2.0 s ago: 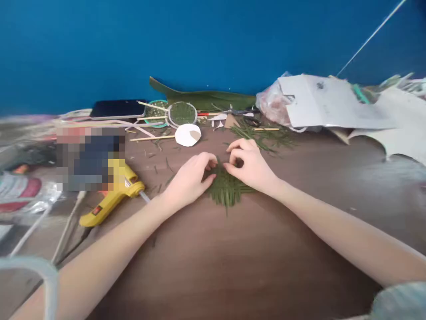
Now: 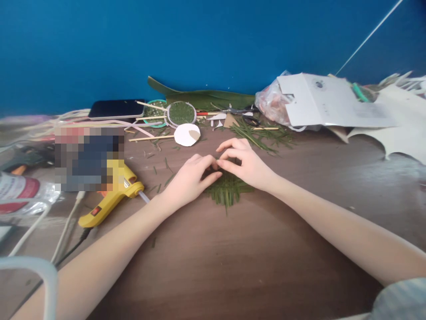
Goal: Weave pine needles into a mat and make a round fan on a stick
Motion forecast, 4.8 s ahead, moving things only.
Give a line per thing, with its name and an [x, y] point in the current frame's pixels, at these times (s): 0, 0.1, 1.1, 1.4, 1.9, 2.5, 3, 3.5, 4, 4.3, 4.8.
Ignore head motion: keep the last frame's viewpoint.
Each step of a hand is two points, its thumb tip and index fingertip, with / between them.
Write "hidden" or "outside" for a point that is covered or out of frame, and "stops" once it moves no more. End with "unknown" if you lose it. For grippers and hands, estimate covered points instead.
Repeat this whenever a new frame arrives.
left hand: [219, 173]/[215, 173] [218, 172]/[214, 174] [209, 170]/[215, 172] stops
right hand: [218, 162]/[222, 169] [217, 164]/[222, 170] [223, 167]/[224, 169] [225, 165]/[225, 167] [226, 169]/[226, 170] [227, 168]/[226, 170] [230, 168]/[227, 169] [228, 165]/[225, 166] [225, 167]/[222, 162] stops

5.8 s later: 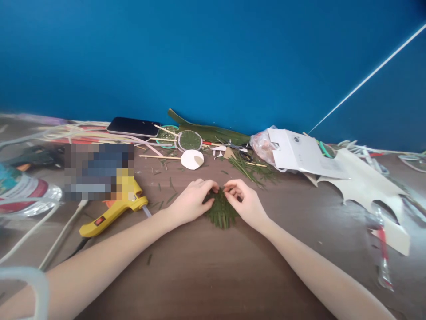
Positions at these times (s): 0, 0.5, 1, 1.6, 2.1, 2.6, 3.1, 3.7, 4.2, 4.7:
left hand: [210, 199]/[217, 193] [210, 199]/[216, 195] [210, 198]/[218, 195] [211, 199]/[224, 194] [209, 199]/[219, 194] [209, 199]/[219, 194] [209, 199]/[226, 184] [209, 199]/[223, 190] stops
right hand: [228, 194]/[225, 190] [232, 193]/[227, 187] [233, 194]/[227, 187] [234, 198]/[224, 181] [230, 193]/[227, 192] [228, 195]/[226, 193] [225, 196]/[228, 200] [225, 193]/[227, 196] [229, 192]/[224, 190] [229, 195]/[227, 196]

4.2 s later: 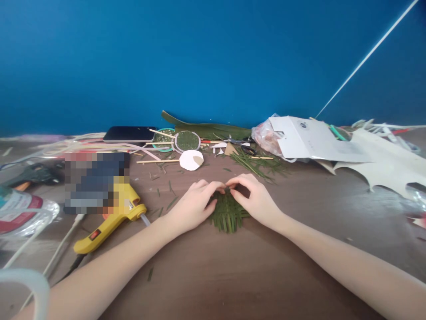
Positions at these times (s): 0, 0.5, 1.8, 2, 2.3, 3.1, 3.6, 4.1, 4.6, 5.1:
right hand: [234, 190]/[228, 189] [234, 193]/[232, 194] [236, 185]/[235, 196] [236, 185]/[234, 196] [237, 186]/[234, 197] [234, 190]/[234, 195] [231, 192]/[230, 195] [234, 192]/[231, 198] [234, 192]/[230, 186] [236, 193]/[230, 190]

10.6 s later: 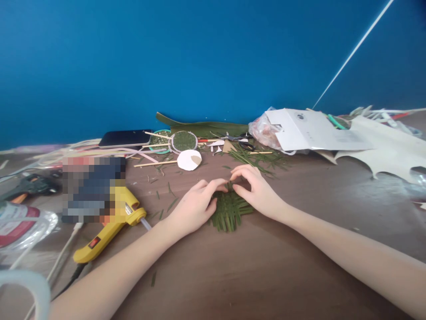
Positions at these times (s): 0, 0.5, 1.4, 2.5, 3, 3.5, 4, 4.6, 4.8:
woven green leaf-strip mat: [228, 209] [229, 207] [228, 208] [229, 207] [229, 207] [227, 207] [224, 203] stops
left hand: [212, 199]/[227, 183] [211, 198]/[229, 192] [212, 198]/[228, 191] [212, 199]/[228, 191] [211, 198]/[227, 191] [212, 197]/[226, 191] [209, 195]/[223, 187] [217, 207]/[216, 206] [217, 207]/[217, 207]
right hand: [237, 187]/[234, 184] [241, 185]/[235, 183] [239, 195]/[237, 189] [240, 190]/[241, 192] [240, 189]/[237, 187] [240, 196]/[233, 189] [239, 199]/[236, 198] [235, 201]/[236, 203] [236, 199]/[237, 205]

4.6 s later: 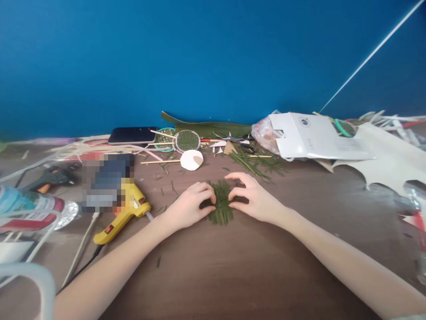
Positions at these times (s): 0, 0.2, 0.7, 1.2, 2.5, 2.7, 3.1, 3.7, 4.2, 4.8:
left hand: [214, 207]/[214, 206] [214, 207]/[214, 207] [215, 207]/[212, 210] [216, 209]/[212, 209] [215, 208]/[214, 207] [209, 197]/[207, 193] [210, 202]/[206, 189] [210, 201]/[207, 193] stops
right hand: [231, 203]/[232, 205] [231, 201]/[232, 206] [231, 202]/[234, 207] [231, 206]/[234, 208] [229, 210]/[226, 194] [231, 194]/[230, 191] [225, 199]/[222, 191] [226, 200]/[224, 192] stops

